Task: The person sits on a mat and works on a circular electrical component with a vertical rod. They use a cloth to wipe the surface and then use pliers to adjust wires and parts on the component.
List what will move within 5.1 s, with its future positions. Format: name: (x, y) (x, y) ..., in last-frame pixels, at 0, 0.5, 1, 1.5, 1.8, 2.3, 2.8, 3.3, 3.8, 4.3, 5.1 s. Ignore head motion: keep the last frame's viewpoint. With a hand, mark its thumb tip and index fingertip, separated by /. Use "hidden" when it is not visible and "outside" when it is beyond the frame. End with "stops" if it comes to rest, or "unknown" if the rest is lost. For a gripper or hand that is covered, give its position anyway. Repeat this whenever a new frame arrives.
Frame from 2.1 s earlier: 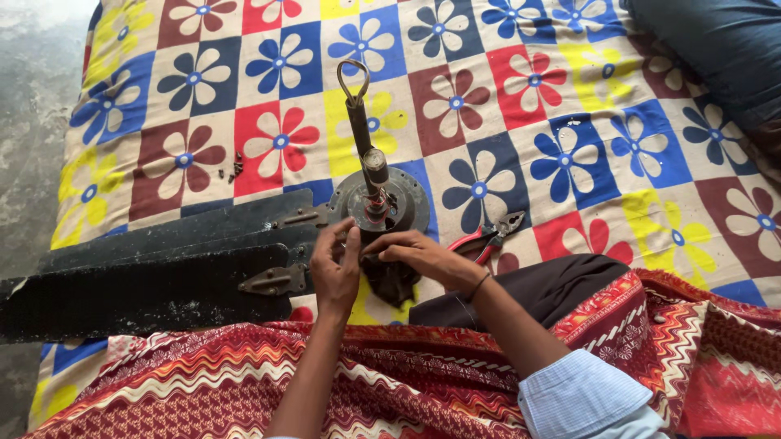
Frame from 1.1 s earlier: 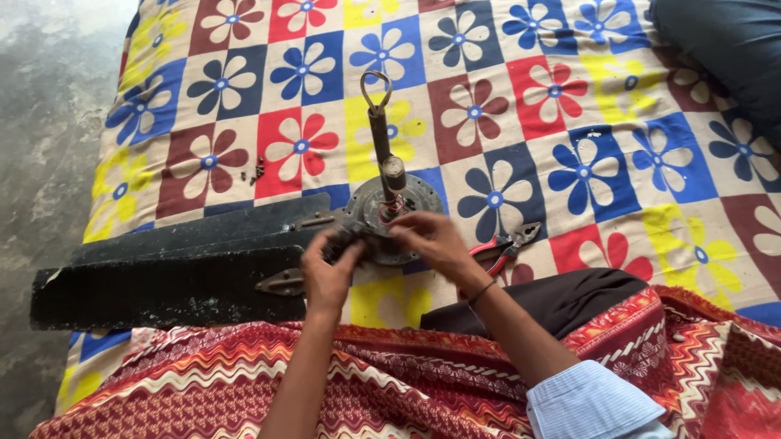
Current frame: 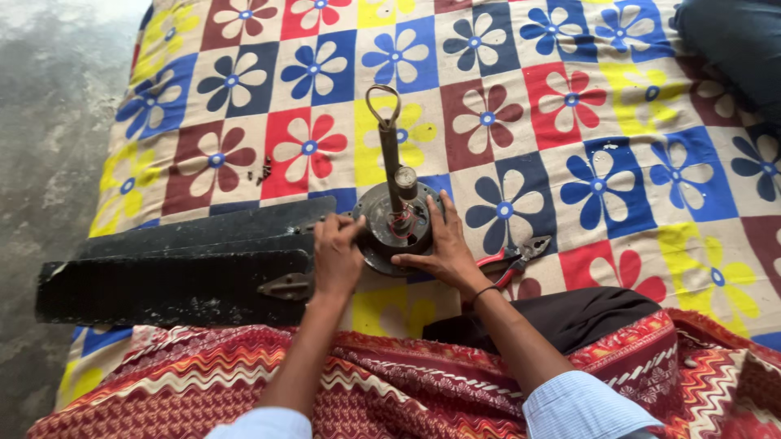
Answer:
dark ceiling fan motor with rod: (399, 227) (401, 226) (399, 220) (397, 220) (393, 222) (396, 221) (402, 219) (403, 221) (406, 230) (407, 233) (412, 207)
small dark wiping cloth: (354, 228) (368, 247) (367, 193) (366, 199) (352, 234) (403, 258) (447, 226) (435, 190) (455, 244) (459, 227) (447, 202)
left hand: (348, 239)/(365, 219) (364, 252)/(367, 238) (355, 195)/(371, 185) (362, 202)/(368, 184) (353, 236)/(354, 216) (406, 258)/(392, 250) (431, 251)/(367, 198) (435, 248)/(372, 195) (428, 255)/(377, 199) (401, 286)/(383, 212) (412, 212)/(396, 219)
right hand: (396, 262)/(432, 195) (397, 262)/(435, 195) (392, 260)/(436, 196) (387, 256)/(432, 194) (386, 259)/(430, 195) (424, 277)/(422, 236) (443, 238)/(439, 214) (439, 186)/(435, 174) (447, 249)/(456, 228) (462, 218)/(453, 213) (447, 210)/(454, 176)

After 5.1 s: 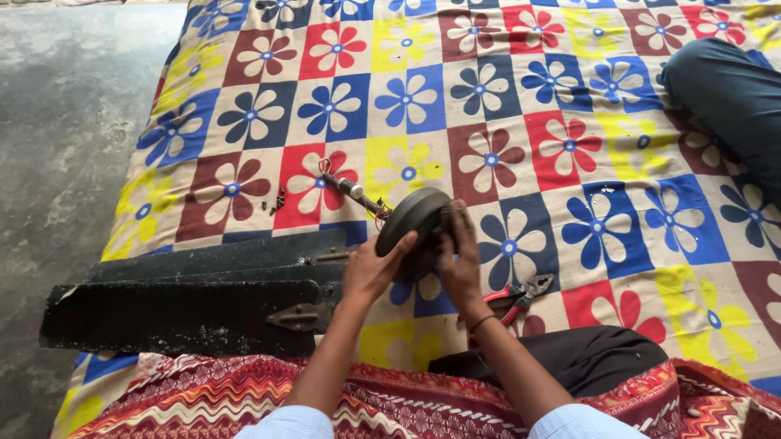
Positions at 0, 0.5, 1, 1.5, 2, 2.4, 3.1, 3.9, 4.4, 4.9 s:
dark ceiling fan motor with rod: (412, 232) (421, 223) (434, 219) (446, 228) (417, 224) (399, 229) (426, 211) (442, 184) (442, 172) (433, 190)
small dark wiping cloth: (447, 228) (426, 229) (463, 211) (477, 215) (444, 209) (444, 225) (469, 206) (462, 200) (464, 208) (457, 236)
left hand: (412, 236)/(396, 242) (414, 232)/(398, 207) (463, 223)/(434, 197) (458, 249)/(443, 213) (425, 254)/(390, 187) (406, 256)/(362, 219) (425, 251)/(398, 229) (455, 236)/(413, 191) (451, 202)/(418, 172) (437, 209)/(379, 192)
right hand: (446, 235)/(454, 203) (419, 237)/(413, 207) (469, 205)/(461, 183) (491, 203)/(470, 199) (450, 203)/(444, 183) (456, 208)/(445, 195) (467, 203)/(474, 177) (461, 213)/(466, 192) (464, 212)/(462, 201) (463, 231)/(459, 223)

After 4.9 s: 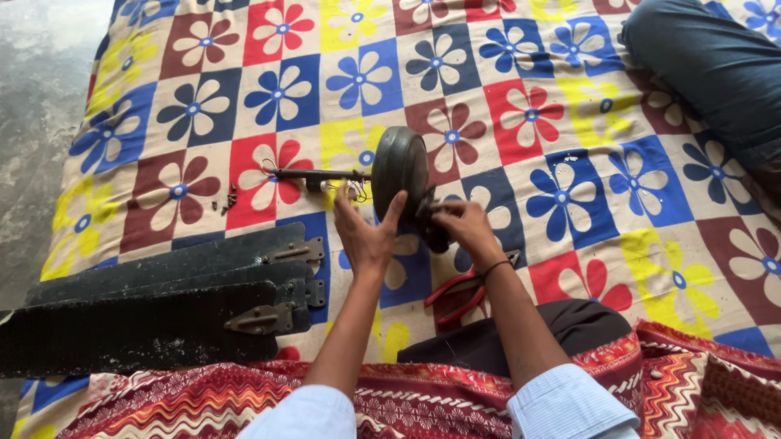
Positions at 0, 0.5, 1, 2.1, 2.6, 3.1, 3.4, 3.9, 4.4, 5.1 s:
dark ceiling fan motor with rod: (399, 177) (402, 174) (409, 225) (369, 230) (381, 216) (382, 216) (387, 214) (382, 215) (380, 218) (386, 220)
small dark wiping cloth: (431, 222) (428, 195) (447, 204) (389, 210) (399, 205) (420, 188) (400, 184) (374, 186) (371, 187) (421, 247)
left hand: (404, 197)/(343, 183) (412, 194)/(378, 158) (399, 264)/(395, 207) (381, 259)/(346, 224) (396, 241)/(352, 215) (397, 242)/(350, 212) (398, 242)/(359, 204) (390, 249)/(352, 213) stops
right hand: (435, 216)/(432, 208) (433, 186)/(431, 168) (450, 179)/(444, 163) (388, 231)/(384, 190) (395, 224)/(399, 188) (417, 193)/(424, 177) (411, 195)/(404, 175) (396, 214)/(384, 189) (387, 212)/(378, 190) (433, 213)/(431, 223)

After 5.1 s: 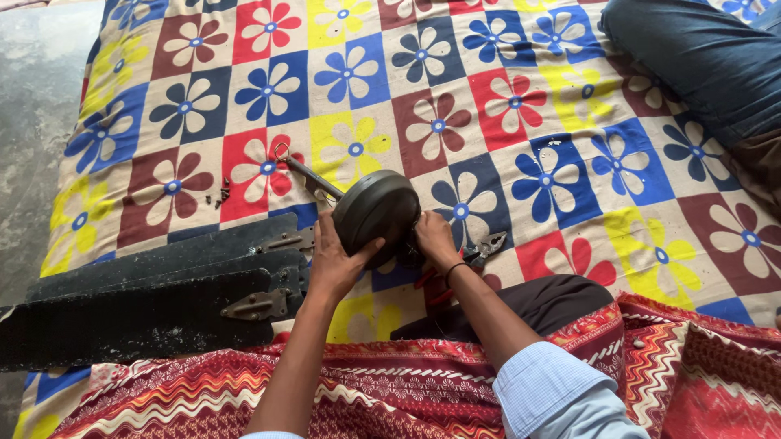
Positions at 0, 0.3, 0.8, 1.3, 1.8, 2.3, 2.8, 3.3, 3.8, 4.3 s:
dark ceiling fan motor with rod: (376, 216) (390, 211) (399, 197) (401, 198) (399, 200) (380, 203) (366, 225) (362, 221) (374, 211) (379, 210)
small dark wiping cloth: (412, 244) (414, 244) (415, 247) (415, 252) (415, 258) (392, 221) (415, 191) (356, 190) (364, 200) (380, 217)
left hand: (382, 242)/(339, 211) (399, 224)/(352, 188) (414, 206)/(369, 167) (414, 206)/(369, 163) (413, 206)/(373, 164) (385, 201)/(345, 178) (358, 229)/(329, 209) (344, 219)/(331, 199) (344, 196)/(344, 184) (356, 192)/(345, 180)
right hand: (423, 211)/(421, 221) (421, 221)/(421, 231) (417, 242)/(417, 246) (418, 246)/(416, 248) (422, 252)/(416, 258) (404, 212)/(394, 208) (412, 189)/(416, 180) (372, 211)/(366, 194) (372, 228)/(373, 210) (387, 225)/(385, 206)

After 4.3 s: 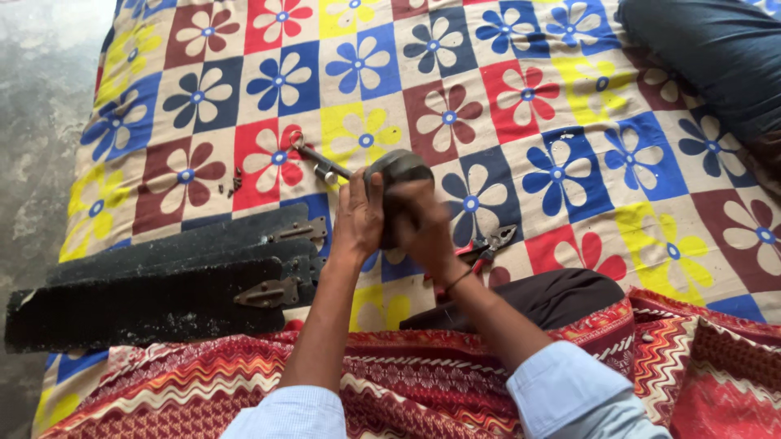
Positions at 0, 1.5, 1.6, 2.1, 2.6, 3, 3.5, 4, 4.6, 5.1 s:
dark ceiling fan motor with rod: (397, 195) (388, 198) (389, 197) (383, 198) (392, 194) (391, 201) (409, 200) (418, 191) (414, 191) (418, 209)
small dark wiping cloth: (398, 201) (432, 184) (439, 179) (429, 160) (350, 195) (418, 152) (436, 166) (462, 170) (417, 173) (424, 196)
left hand: (375, 176)/(362, 165) (370, 202)/(342, 169) (367, 202)/(340, 171) (363, 200)/(336, 172) (392, 230)/(345, 170) (403, 246)/(368, 225) (384, 231)/(395, 190) (394, 225)/(413, 177) (411, 219)/(412, 163) (430, 236)/(423, 203)
right hand: (405, 210)/(403, 191) (430, 182)/(434, 168) (438, 178)/(438, 161) (433, 172)/(427, 150) (370, 215)/(363, 205) (414, 180)/(417, 157) (439, 176)/(436, 166) (458, 172)/(453, 156) (437, 184)/(432, 159) (470, 177)/(422, 190)

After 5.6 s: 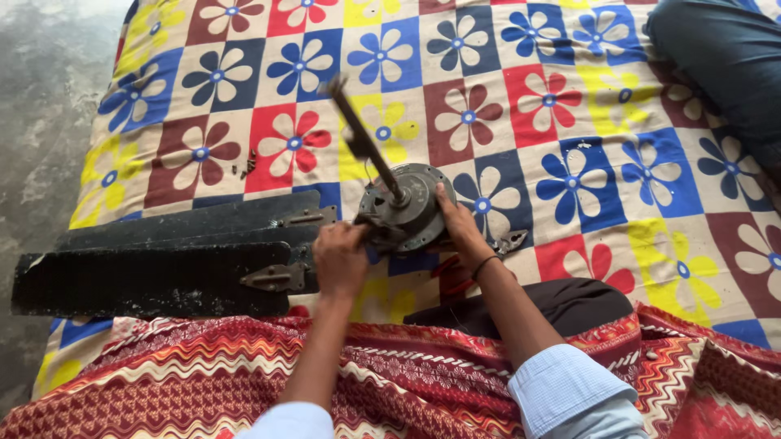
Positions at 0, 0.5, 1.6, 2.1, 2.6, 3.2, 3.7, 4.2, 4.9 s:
dark ceiling fan motor with rod: (406, 207) (414, 216) (414, 212) (375, 222) (377, 225) (376, 225) (373, 225) (376, 224) (374, 231)
small dark wiping cloth: (376, 232) (409, 249) (448, 192) (414, 202) (384, 245) (370, 250) (402, 199) (402, 192) (398, 237)
left hand: (363, 238)/(368, 224) (407, 266)/(399, 260) (378, 209)/(376, 212) (349, 242)/(335, 229) (383, 274)/(327, 238) (376, 272)/(328, 239) (383, 271)/(323, 239) (383, 272)/(324, 237) (402, 293)/(376, 243)
right hand: (441, 186)/(435, 205) (440, 203)/(462, 233) (451, 194)/(459, 186) (421, 210)/(423, 195) (392, 262)/(392, 247) (370, 264)/(361, 255) (413, 197)/(412, 188) (412, 190)/(409, 184) (405, 236)/(412, 228)

